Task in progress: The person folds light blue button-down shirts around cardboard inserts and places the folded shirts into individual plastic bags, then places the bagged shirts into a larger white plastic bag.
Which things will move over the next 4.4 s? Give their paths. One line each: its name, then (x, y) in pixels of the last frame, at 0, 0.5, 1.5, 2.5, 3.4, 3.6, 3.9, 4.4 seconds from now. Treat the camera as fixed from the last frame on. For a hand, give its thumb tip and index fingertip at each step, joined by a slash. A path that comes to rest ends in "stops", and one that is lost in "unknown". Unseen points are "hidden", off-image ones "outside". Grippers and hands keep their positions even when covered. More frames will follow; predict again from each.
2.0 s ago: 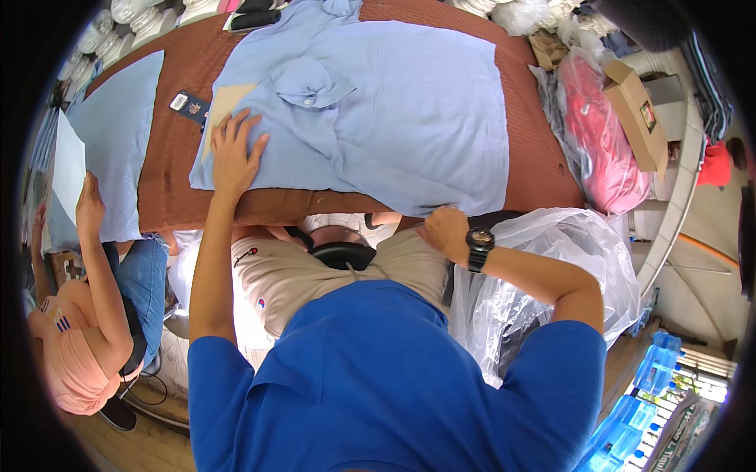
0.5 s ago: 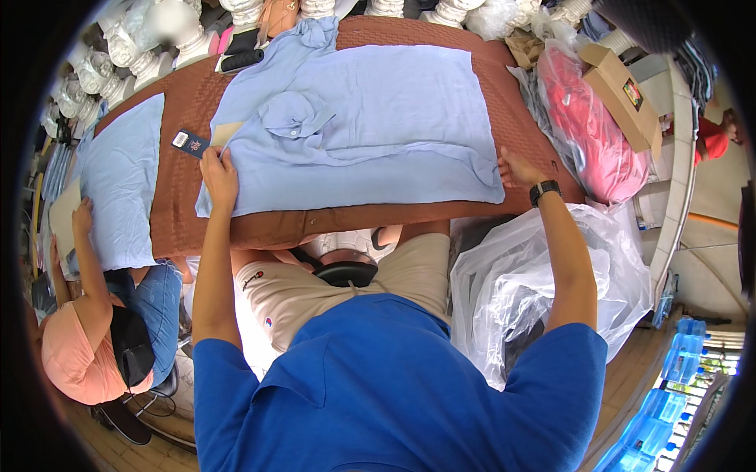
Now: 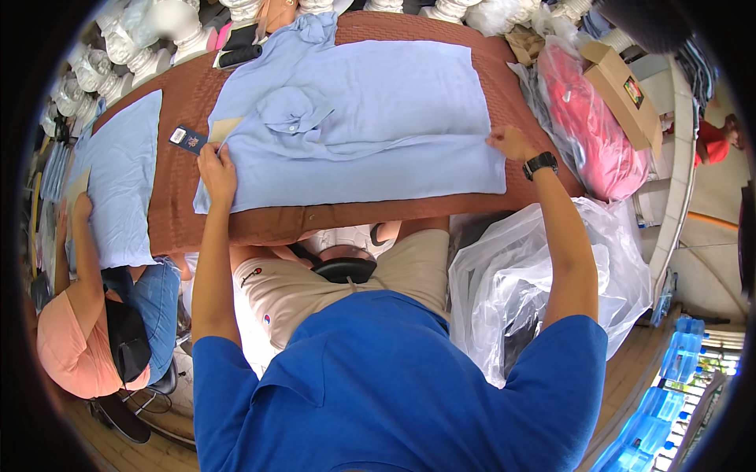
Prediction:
light blue button-down shirt: (350, 124) (347, 124) (327, 128) (354, 123) (352, 124) (347, 124) (344, 123) (334, 119)
left hand: (226, 144)/(222, 146) (224, 147)/(219, 149) (248, 130)/(241, 120) (239, 129)/(232, 126) stops
right hand: (487, 138)/(491, 138) (487, 145)/(488, 137) (299, 56)/(305, 51) (487, 132)/(495, 131) (488, 143)/(496, 129) (473, 140)/(474, 130) (465, 118)/(466, 109) (348, 119)/(347, 101)

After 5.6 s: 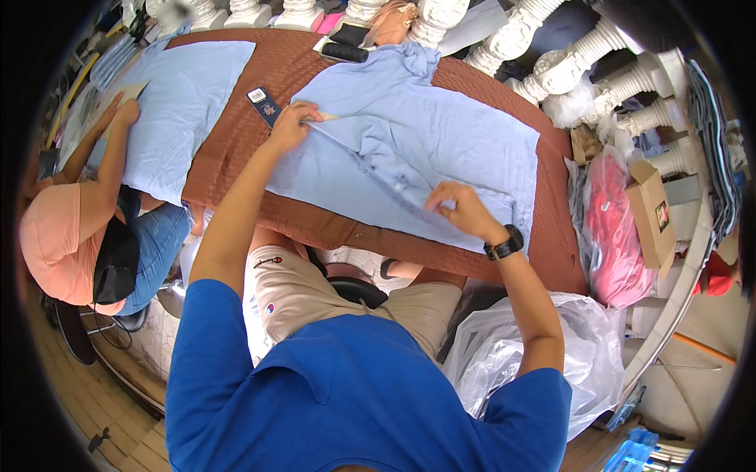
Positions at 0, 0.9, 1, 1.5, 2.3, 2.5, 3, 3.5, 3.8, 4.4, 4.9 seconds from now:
light blue button-down shirt: (408, 156) (405, 157) (404, 156) (404, 160) (392, 153) (393, 156) (398, 175) (406, 181) (401, 171) (389, 173) (389, 176)
left hand: (305, 128)/(318, 121) (291, 134)/(309, 130) (292, 132)/(309, 131) (350, 144)/(342, 124) (350, 145)/(341, 126) (349, 147)/(342, 126) (324, 154)/(324, 126) (326, 151)/(327, 122) (320, 136)/(329, 123) (292, 124)/(296, 112) (294, 127)/(294, 114)
right hand: (438, 210)/(432, 204) (426, 198)/(422, 194) (429, 206)/(425, 203) (416, 83)/(440, 70) (444, 35)/(444, 40) (424, 120)/(420, 106) (495, 146)/(493, 141) (522, 238)/(521, 218) (341, 183)/(360, 155) (362, 203)/(362, 185) (498, 219)/(505, 201)

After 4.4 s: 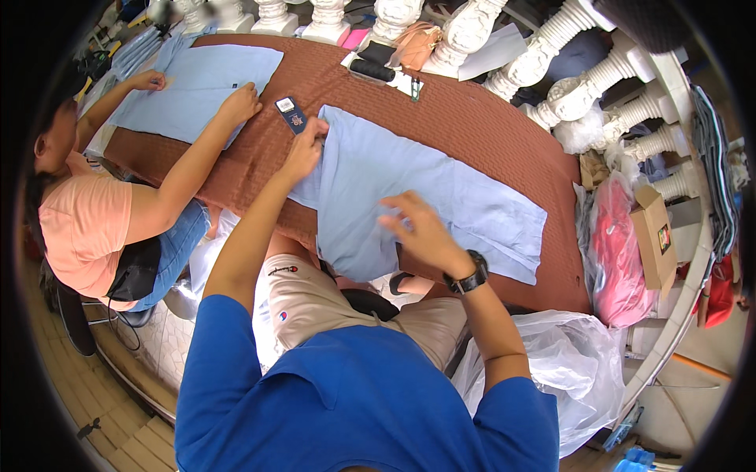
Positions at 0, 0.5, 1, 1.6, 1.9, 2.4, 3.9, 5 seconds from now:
light blue button-down shirt: (413, 191) (410, 194) (411, 196) (404, 193) (406, 193) (407, 194) (405, 195) (437, 206)
left hand: (321, 136)/(325, 124) (322, 139)/(323, 126) (338, 171)/(334, 144) (309, 117)/(312, 109) (300, 121)/(305, 115) (303, 146)/(298, 142) (307, 151)/(301, 149) (334, 241)/(342, 225)
right hand: (389, 218)/(390, 201) (509, 242)/(516, 224) (518, 248)/(518, 244) (501, 212)/(510, 196) (495, 213)/(508, 195) (328, 148)/(336, 132) (320, 164)/(322, 160) (536, 257)/(533, 255)

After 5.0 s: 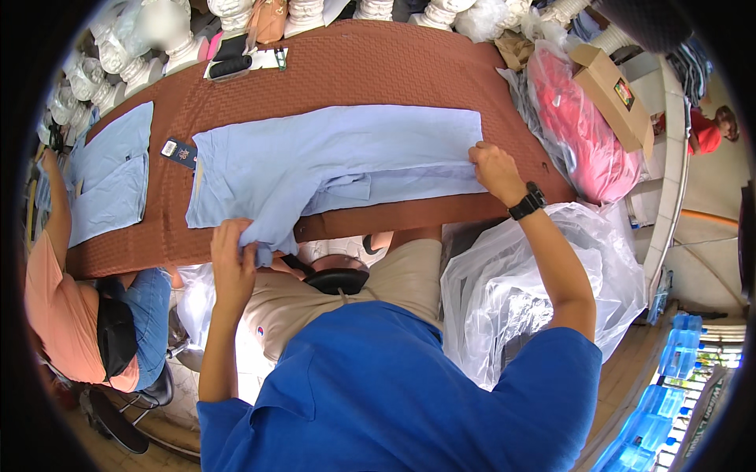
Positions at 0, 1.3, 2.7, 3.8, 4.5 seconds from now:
light blue button-down shirt: (337, 159) (325, 167) (296, 166) (311, 165) (318, 164)
left hand: (253, 245)/(250, 228) (225, 132)/(232, 115) (195, 137)/(195, 128) (212, 157)/(211, 152) (210, 155)/(209, 133)
right hand: (482, 161)/(478, 161) (304, 147)/(298, 124) (281, 133)/(273, 117) (378, 175)/(375, 160) (294, 259)/(272, 235)

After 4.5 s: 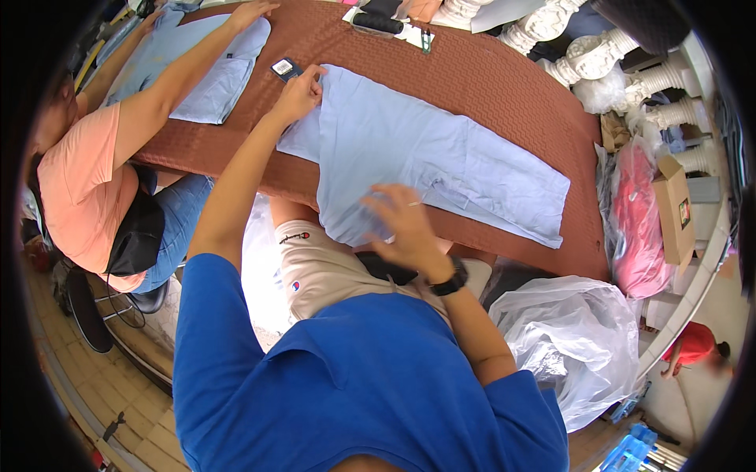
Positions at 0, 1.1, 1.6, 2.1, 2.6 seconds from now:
left hand: (317, 95)/(326, 74) (308, 79)/(315, 67) (332, 74)/(333, 68) (362, 85)/(364, 77) (397, 120)/(406, 97)
right hand: (375, 234)/(367, 203) (387, 112)/(386, 97) (399, 90)/(403, 90) (481, 130)/(483, 126) (442, 140)/(453, 120)

